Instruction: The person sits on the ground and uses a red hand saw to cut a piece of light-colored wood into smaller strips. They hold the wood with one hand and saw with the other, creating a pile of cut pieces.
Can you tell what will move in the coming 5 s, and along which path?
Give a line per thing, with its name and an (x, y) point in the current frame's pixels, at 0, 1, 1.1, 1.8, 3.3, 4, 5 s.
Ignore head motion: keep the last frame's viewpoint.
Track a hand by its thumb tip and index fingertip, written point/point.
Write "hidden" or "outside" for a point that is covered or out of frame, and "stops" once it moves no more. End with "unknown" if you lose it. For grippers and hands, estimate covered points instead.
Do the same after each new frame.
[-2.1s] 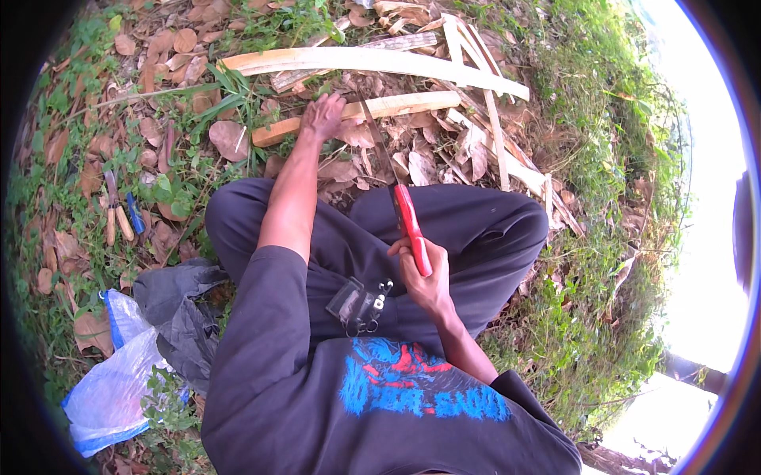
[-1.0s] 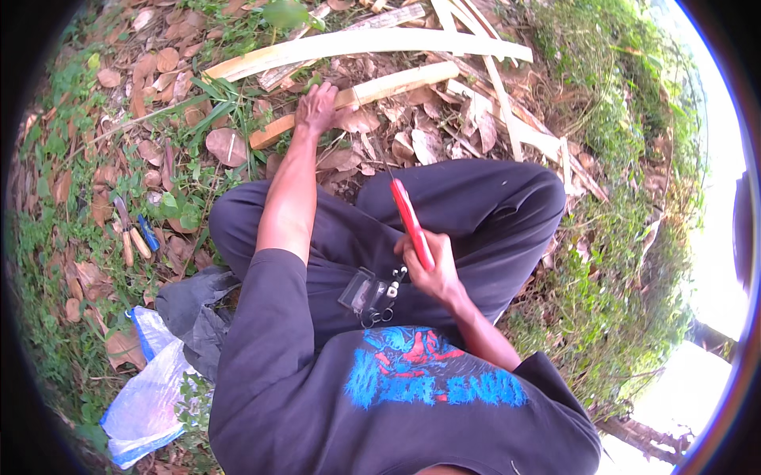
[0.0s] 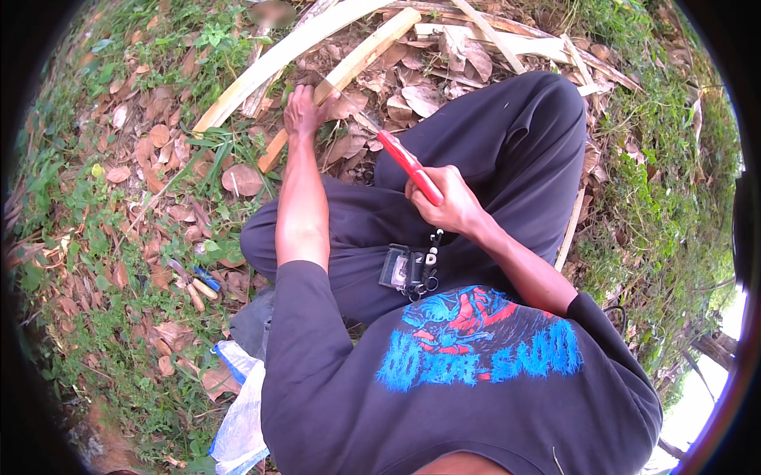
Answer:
red-handled hand saw: (382, 135) (384, 131) (388, 139) (383, 137) (378, 130) (441, 119) (474, 74)
short light wood piece: (333, 83) (334, 84) (332, 86) (332, 85) (330, 87) (306, 54) (389, 93)
long pale wood slat: (315, 30) (315, 30) (315, 30) (315, 30) (315, 30) (315, 30) (382, 34)
left hand: (334, 99)/(313, 95) (333, 100)/(312, 98) (332, 102)/(311, 99) (334, 101)/(312, 98) (334, 100)/(312, 100) (304, 81)/(284, 85) (338, 66)/(331, 37)
right hand: (417, 193)/(418, 197) (418, 184)/(421, 190) (423, 194)/(426, 200) (417, 195)/(417, 197) (413, 193)/(411, 195) (484, 213)/(475, 216) (513, 174)/(504, 170)

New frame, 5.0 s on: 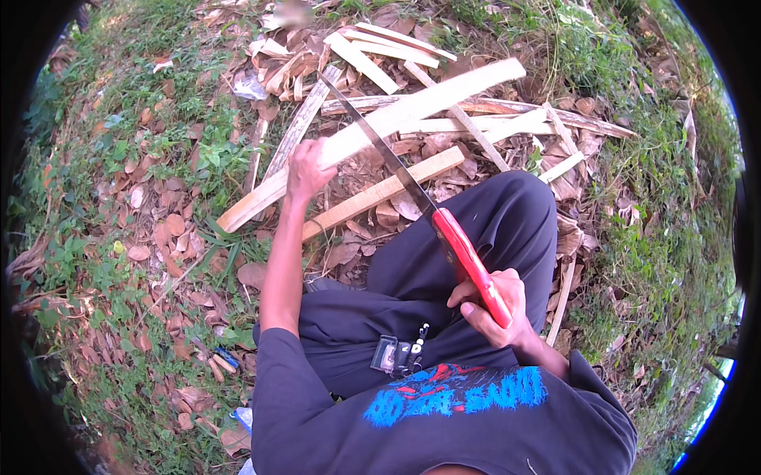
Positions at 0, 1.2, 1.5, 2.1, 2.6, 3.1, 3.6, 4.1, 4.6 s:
red-handled hand saw: (435, 213) (390, 229) (338, 228) (348, 218) (352, 223) (353, 235) (347, 232) (343, 229) (357, 217)
short light wood piece: (380, 191) (294, 163) (300, 162) (300, 160) (306, 167) (307, 164) (308, 162) (305, 161) (322, 150)
left hand: (332, 167)/(323, 139) (292, 183)/(274, 172) (301, 178)/(280, 164) (307, 170)/(290, 167) (307, 180)/(287, 163) (311, 176)/(291, 169) (309, 177)/(290, 166) (296, 184)/(277, 173) (316, 172)/(298, 154)
right hand: (467, 306)/(458, 304) (437, 328)/(426, 318) (382, 296)/(376, 297) (390, 280)/(383, 280) (394, 292)/(389, 288) (387, 291)/(377, 290) (378, 284)/(368, 287) (374, 282)/(366, 283) (387, 279)/(376, 276)

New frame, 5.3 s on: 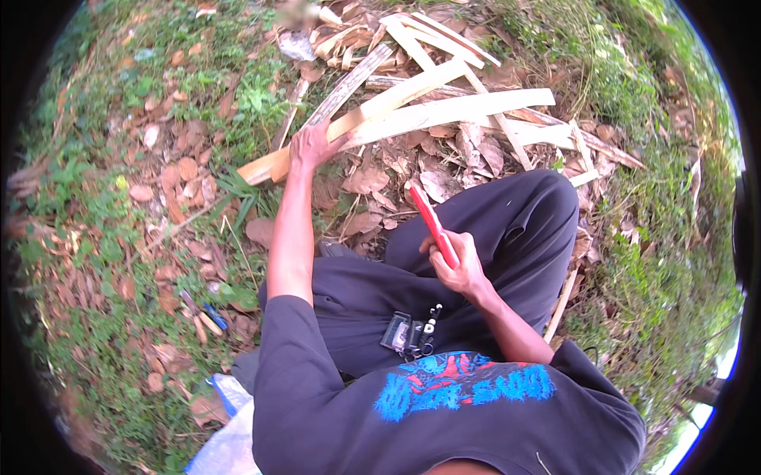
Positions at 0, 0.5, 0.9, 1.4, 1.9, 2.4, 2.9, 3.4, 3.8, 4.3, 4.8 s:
red-handled hand saw: (414, 189) (413, 199) (423, 188) (418, 191) (422, 203) (415, 205) (403, 206) (403, 212) (397, 188) (400, 207) (380, 191)
right hand: (433, 253)/(428, 251) (431, 266)/(428, 262) (448, 255)/(442, 253) (444, 262)/(435, 258) (447, 278)/(440, 275) (438, 273)/(431, 269) (418, 270)/(409, 264) (418, 274)/(406, 266) (414, 252)/(401, 242) (415, 271)/(402, 261) (396, 253)/(392, 253)

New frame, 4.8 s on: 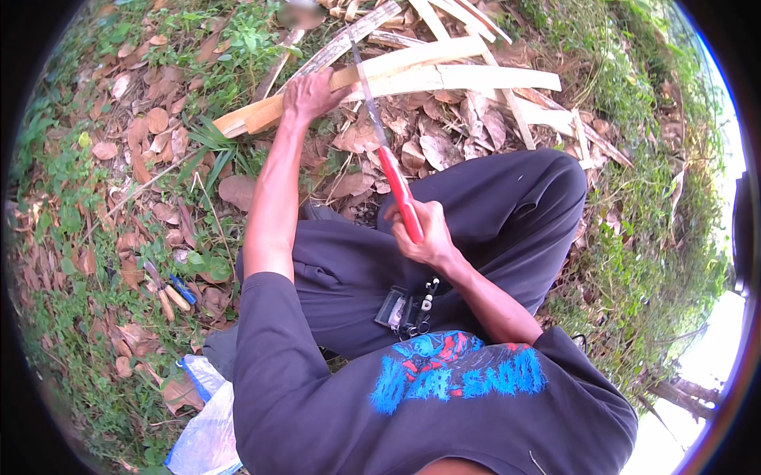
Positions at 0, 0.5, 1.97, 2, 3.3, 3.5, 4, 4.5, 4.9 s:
red-handled hand saw: (384, 148) (395, 151) (392, 128) (399, 127) (399, 143) (389, 128) (417, 167) (412, 153) (414, 153)
left hand: (356, 88)/(326, 83) (353, 96)/(332, 74) (349, 93)/(331, 78) (350, 94)/(331, 79) (368, 90)/(345, 79) (363, 87)/(340, 76) (364, 88)/(341, 76) (363, 85)/(339, 72) (361, 87)/(340, 66)
right hand: (398, 220)/(393, 219) (407, 230)/(401, 219) (403, 204)/(394, 202) (411, 203)/(401, 201) (417, 213)/(403, 216) (406, 199)/(392, 201) (437, 244)/(423, 242) (434, 229)/(417, 227) (444, 240)/(425, 236)

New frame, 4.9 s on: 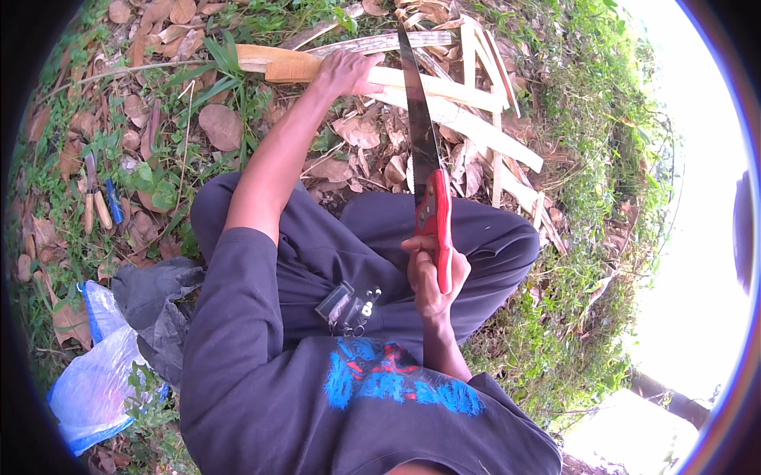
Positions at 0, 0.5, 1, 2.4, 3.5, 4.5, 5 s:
red-handled hand saw: (429, 169) (428, 136) (411, 156) (408, 128) (397, 164) (413, 74) (407, 118)
left hand: (382, 88)/(374, 59) (387, 87)/(384, 60) (387, 90)/(372, 70) (375, 87)/(367, 66) (365, 85)/(359, 63) (375, 86)/(369, 63) (374, 88)/(366, 63)
right hand: (422, 254)/(407, 244) (413, 205)/(399, 194) (400, 225)/(391, 213) (395, 193)/(392, 186) (383, 225)/(381, 211) (387, 143)/(388, 140) (385, 179)/(382, 177)

